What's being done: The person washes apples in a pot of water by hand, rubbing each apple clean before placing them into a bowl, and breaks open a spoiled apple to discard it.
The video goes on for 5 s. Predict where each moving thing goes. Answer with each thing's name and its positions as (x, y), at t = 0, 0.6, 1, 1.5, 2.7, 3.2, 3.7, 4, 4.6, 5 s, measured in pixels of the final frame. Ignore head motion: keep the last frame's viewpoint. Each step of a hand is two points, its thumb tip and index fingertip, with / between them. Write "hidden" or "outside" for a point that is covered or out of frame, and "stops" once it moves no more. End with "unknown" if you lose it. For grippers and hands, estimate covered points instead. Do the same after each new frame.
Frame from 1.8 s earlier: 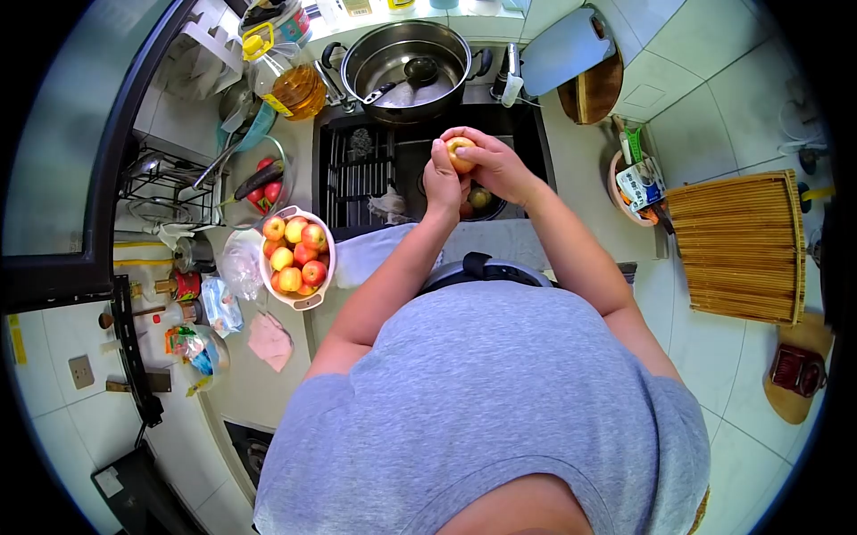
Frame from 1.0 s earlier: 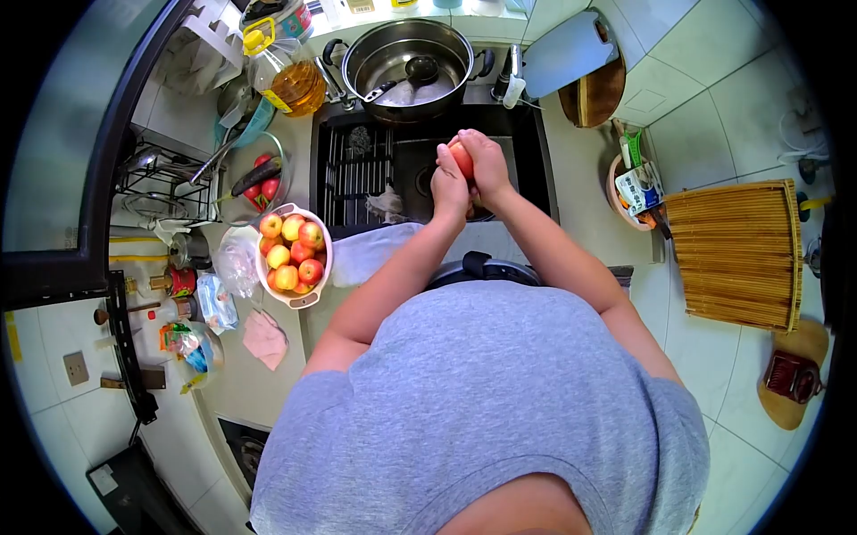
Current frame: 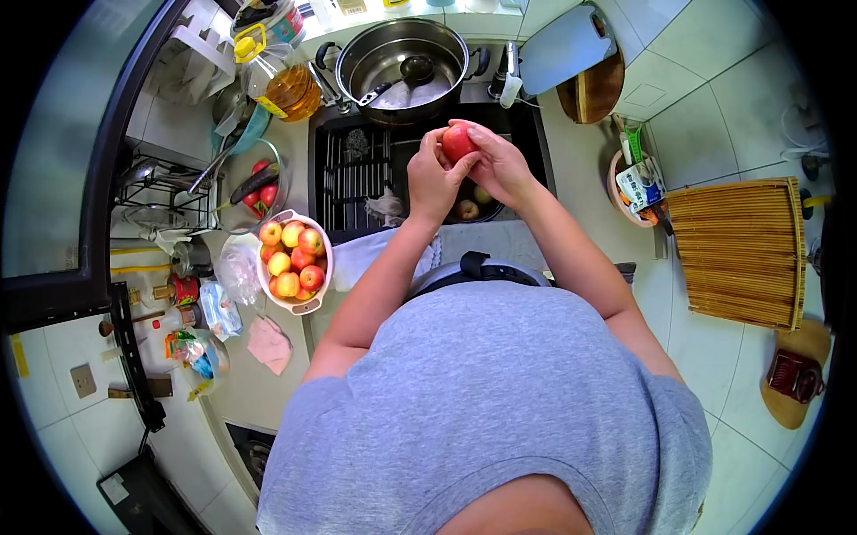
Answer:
small red-yellow apple: (459, 142) (473, 148) (476, 153) (475, 161) (476, 158) (469, 157) (451, 146) (460, 156) (479, 194) (473, 182)
left hand: (477, 156)/(452, 137) (482, 165)/(464, 142) (492, 171)/(466, 142) (480, 174)/(469, 146) (494, 172)/(476, 140) (477, 158)/(475, 159) (427, 143)/(451, 159) (458, 145)/(468, 167) (456, 195)/(457, 208) (458, 192)/(454, 176)
right hand: (475, 128)/(453, 126) (464, 146)/(458, 134) (490, 123)/(468, 130) (476, 128)/(462, 134) (477, 125)/(462, 137) (472, 131)/(455, 143) (444, 146)/(439, 137) (456, 130)/(447, 148) (471, 182)/(472, 186) (466, 190)/(481, 177)

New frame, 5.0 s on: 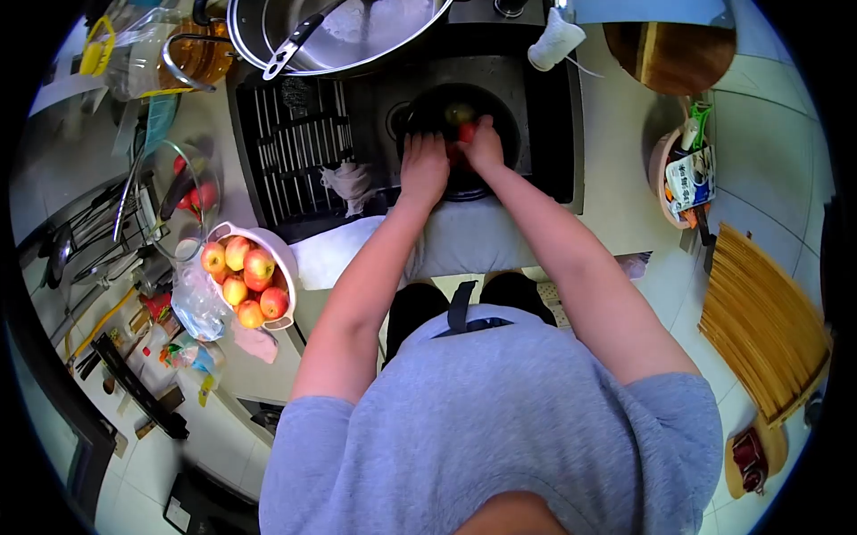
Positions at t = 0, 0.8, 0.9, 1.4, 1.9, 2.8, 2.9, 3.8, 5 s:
small red-yellow apple: (467, 132) (455, 157) (436, 165) (244, 281) (216, 302) stops
left hand: (446, 157)/(440, 134) (456, 179)/(435, 148) (443, 183)/(414, 157) (263, 281)/(231, 285) (212, 300)/(215, 306) (301, 253)/(295, 241) (349, 245)/(345, 233) (402, 183)/(403, 164) (463, 243)/(431, 184)
right hand: (458, 145)/(479, 124) (440, 177)/(460, 146) (434, 187)/(439, 156) (483, 186)/(483, 161) (479, 199)/(475, 181) (472, 177)/(479, 153) (452, 164)/(463, 138) (424, 221)/(410, 163) (446, 135)/(421, 172)

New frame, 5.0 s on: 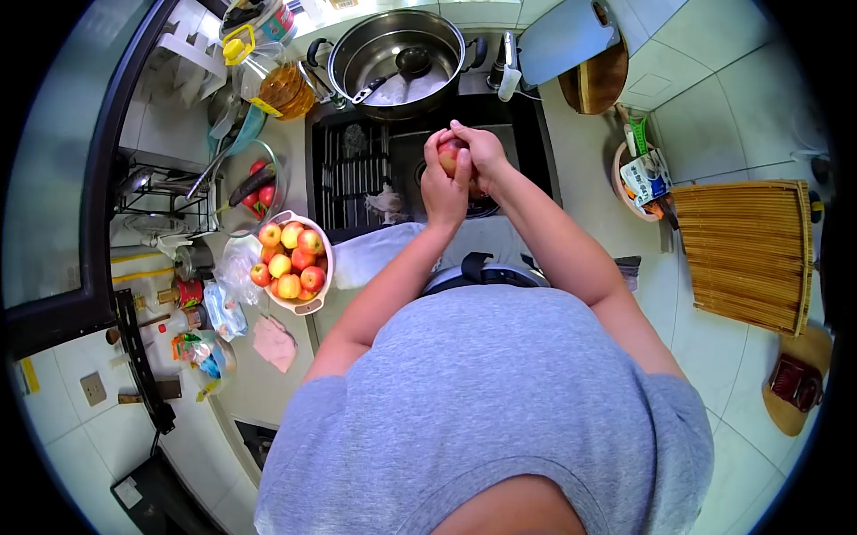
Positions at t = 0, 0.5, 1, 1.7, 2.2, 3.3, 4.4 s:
large red apple: (454, 156) (454, 154) (451, 162) (448, 149) (469, 142) (469, 147) (428, 140)
left hand: (462, 149)/(446, 132) (425, 135)/(461, 156) (450, 150)/(457, 144) (445, 143)/(447, 136) (471, 144)/(473, 125) (485, 160)/(476, 130) (423, 133)/(428, 122)
right hand: (454, 123)/(441, 142) (452, 123)/(442, 139) (459, 136)/(439, 140) (466, 125)/(441, 144) (480, 114)/(465, 138) (480, 123)/(463, 142) (445, 135)/(426, 128)

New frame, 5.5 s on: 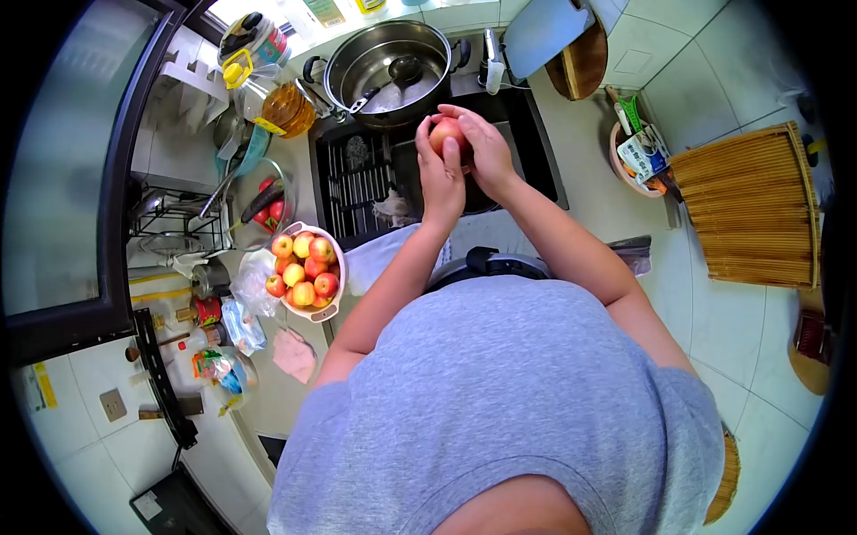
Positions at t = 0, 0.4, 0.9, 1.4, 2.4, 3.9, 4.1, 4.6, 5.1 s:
large red apple: (449, 139) (445, 148) (438, 148) (436, 143) (437, 138) (446, 146) (428, 145) (438, 155) (446, 157)
left hand: (455, 135)/(431, 116) (450, 142)/(429, 116) (437, 138)/(423, 116) (404, 133)/(417, 118) (437, 128)/(437, 129) (424, 127)/(442, 120) (400, 129)/(431, 124) (405, 137)/(422, 121) (423, 140)/(422, 119)
right hand: (459, 118)/(441, 113) (448, 116)/(436, 123) (440, 128)/(424, 126) (437, 153)/(422, 123) (454, 109)/(435, 117) (442, 117)/(436, 116) (417, 150)/(415, 123) (430, 121)/(416, 133) (438, 129)/(422, 136)

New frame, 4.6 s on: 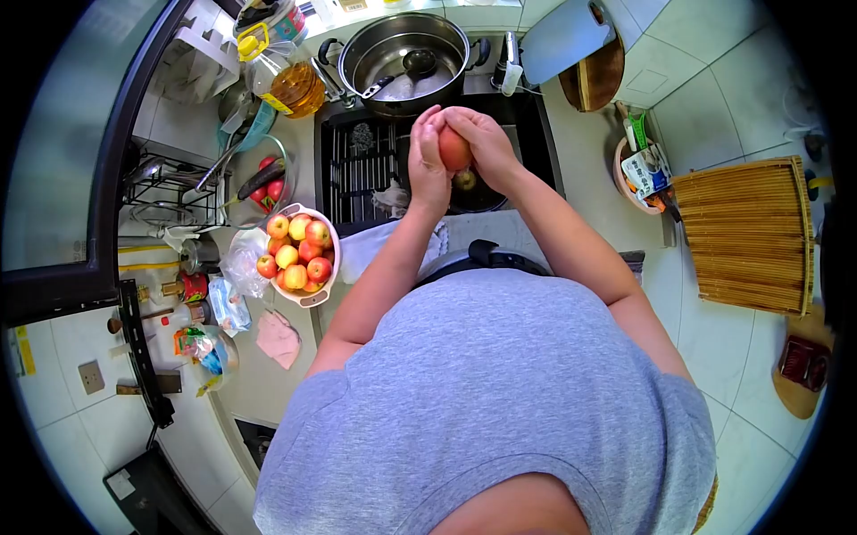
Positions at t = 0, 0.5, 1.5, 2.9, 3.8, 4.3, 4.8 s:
large red apple: (453, 147) (461, 150) (458, 143) (473, 140) (473, 140) (477, 142) (466, 165)
left hand: (422, 126)/(439, 113) (441, 130)/(441, 111) (467, 144)/(441, 114) (500, 150)/(471, 112) (498, 157)/(451, 98) (500, 160)/(466, 109) (451, 147)/(440, 143)
right hand: (450, 113)/(434, 123) (456, 121)/(440, 127) (469, 112)/(446, 126) (479, 99)/(459, 112) (494, 111)/(468, 101) (494, 116)/(475, 110) (474, 143)/(458, 148)

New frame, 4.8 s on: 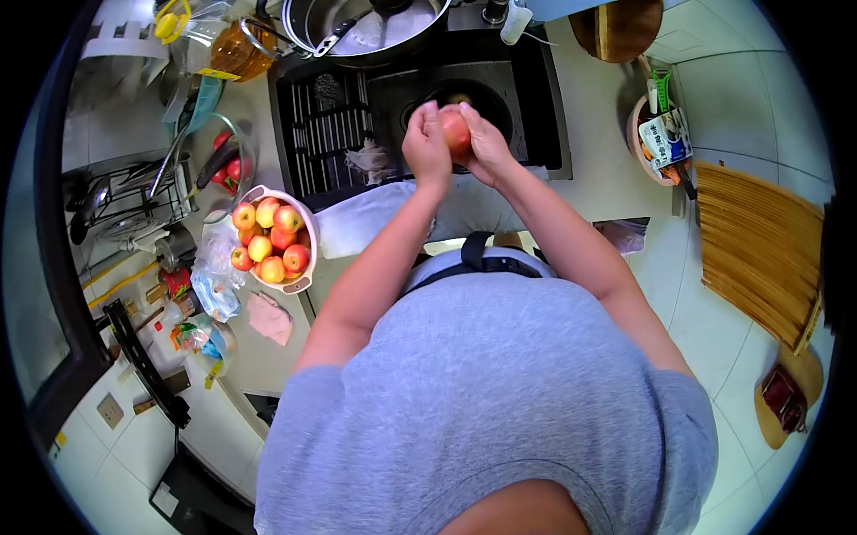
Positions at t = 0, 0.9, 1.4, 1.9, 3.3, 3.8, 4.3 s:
large red apple: (454, 134) (450, 115) (448, 105) (434, 107) (454, 99) (427, 102) (429, 110)
left hand: (435, 111)/(420, 103) (446, 136)/(433, 122) (424, 80)/(451, 86) (393, 82)/(430, 83) (408, 76)/(440, 59) (398, 91)/(413, 75) (392, 97)/(423, 89)
right hand: (465, 107)/(444, 114) (466, 138)/(466, 122) (435, 122)/(440, 81) (439, 100)/(424, 76) (452, 93)/(440, 82) (450, 82)/(413, 70) (429, 78)/(409, 81)

